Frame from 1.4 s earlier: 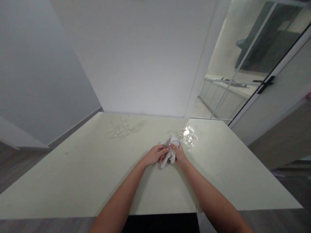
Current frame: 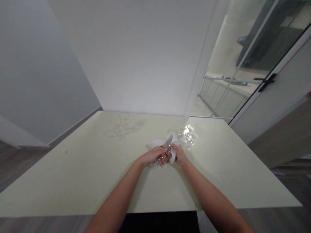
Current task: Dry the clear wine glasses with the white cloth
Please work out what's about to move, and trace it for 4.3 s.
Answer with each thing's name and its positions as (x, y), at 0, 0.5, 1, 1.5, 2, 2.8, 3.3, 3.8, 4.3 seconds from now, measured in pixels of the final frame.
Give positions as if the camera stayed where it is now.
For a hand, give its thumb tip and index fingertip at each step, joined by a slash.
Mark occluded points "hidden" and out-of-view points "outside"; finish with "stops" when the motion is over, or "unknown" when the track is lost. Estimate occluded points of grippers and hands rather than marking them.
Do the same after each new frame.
white cloth: (171, 147) (170, 154) (174, 146) (171, 148) (172, 148) (170, 158) (170, 162) (172, 164) (169, 164)
clear wine glass: (167, 148) (168, 149) (164, 142) (165, 143) (163, 143) (168, 148) (168, 149) (167, 149) (165, 150)
left hand: (168, 148)/(168, 156) (168, 152)/(168, 158) (163, 146)/(159, 146) (163, 149)/(161, 148) (163, 148)/(159, 149) (165, 154)/(166, 144) (167, 149)/(164, 144) (169, 152)/(164, 144) (169, 152)/(162, 149)
right hand: (171, 144)/(169, 146) (176, 142)/(169, 146) (179, 138)/(174, 137) (177, 142)/(173, 140) (177, 139)/(173, 138) (171, 148)/(171, 147) (170, 148)/(173, 149) (170, 149)/(170, 153) (168, 151)/(168, 152)

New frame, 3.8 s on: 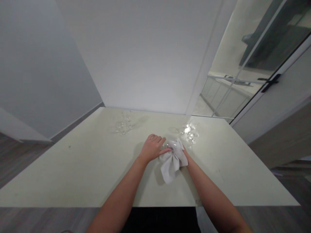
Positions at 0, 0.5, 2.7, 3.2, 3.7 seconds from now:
white cloth: (173, 161) (170, 161) (170, 149) (170, 163) (171, 164)
clear wine glass: (168, 146) (166, 148) (162, 140) (166, 139) (164, 141)
left hand: (171, 150)/(165, 142) (170, 150)/(163, 146) (163, 141)/(165, 134) (168, 144)/(167, 135) (167, 147)/(166, 136)
right hand: (171, 147)/(171, 150) (169, 148)/(169, 150) (163, 149)/(160, 145) (166, 150)/(161, 150) (165, 152)/(163, 152)

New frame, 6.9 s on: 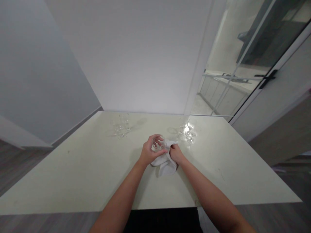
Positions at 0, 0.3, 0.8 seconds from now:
white cloth: (165, 162) (165, 161) (166, 168)
clear wine glass: (157, 144) (150, 137) (181, 134)
left hand: (167, 152)/(160, 136) (160, 138)/(150, 127) (188, 138)/(181, 129)
right hand: (166, 146)/(162, 145) (166, 148)/(161, 147) (166, 153)/(160, 150)

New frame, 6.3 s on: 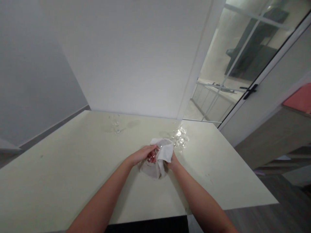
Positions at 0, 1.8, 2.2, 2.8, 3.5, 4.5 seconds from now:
white cloth: (159, 159) (164, 155) (164, 155) (165, 159) (158, 163) (163, 172)
left hand: (158, 147)/(156, 156) (163, 150)/(160, 156) (164, 148)/(161, 154) (162, 151)/(154, 161) (159, 156)/(156, 148) (165, 162)/(158, 149)
right hand: (162, 150)/(156, 150) (165, 145)/(163, 145) (167, 144)/(166, 145) (164, 149)/(161, 151) (159, 154)/(158, 151) (160, 153)/(163, 156)

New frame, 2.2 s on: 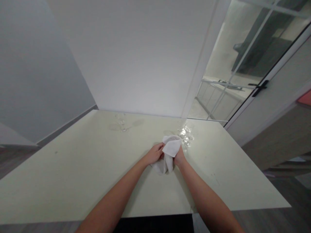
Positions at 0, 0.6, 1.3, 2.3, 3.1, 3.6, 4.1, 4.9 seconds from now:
white cloth: (169, 153) (169, 157) (162, 161) (167, 169) (165, 168) (164, 161) (166, 154) (163, 162)
clear wine glass: (164, 150) (163, 153) (162, 150) (166, 150) (162, 151) (162, 147) (160, 141) (158, 142)
left hand: (168, 147)/(165, 152) (166, 149)/(159, 159) (163, 154)/(160, 146) (169, 160)/(162, 147) (168, 157)/(160, 149) (167, 155)/(160, 142) (162, 141)/(163, 138) (160, 141)/(161, 136)
right hand: (172, 142)/(170, 144) (168, 147)/(165, 149) (164, 153)/(162, 149) (165, 151)/(167, 154) (162, 155)/(162, 153) (169, 145)/(165, 146) (163, 148)/(161, 147) (158, 154)/(154, 153)

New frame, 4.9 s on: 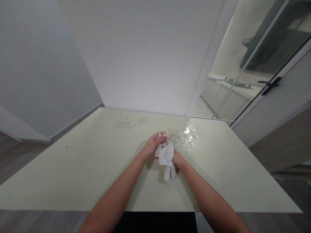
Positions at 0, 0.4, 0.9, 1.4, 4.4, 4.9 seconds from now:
clear wine glass: (162, 140) (163, 141) (161, 142) (168, 149) (193, 152) (193, 151)
left hand: (164, 139)/(165, 134) (163, 140)/(165, 133) (157, 134)/(153, 127) (174, 158)/(172, 141) (205, 170)/(197, 161) (204, 168)/(198, 159)
right hand: (162, 152)/(158, 151) (161, 156)/(159, 155) (168, 144)/(163, 143) (168, 146)/(168, 144) unknown

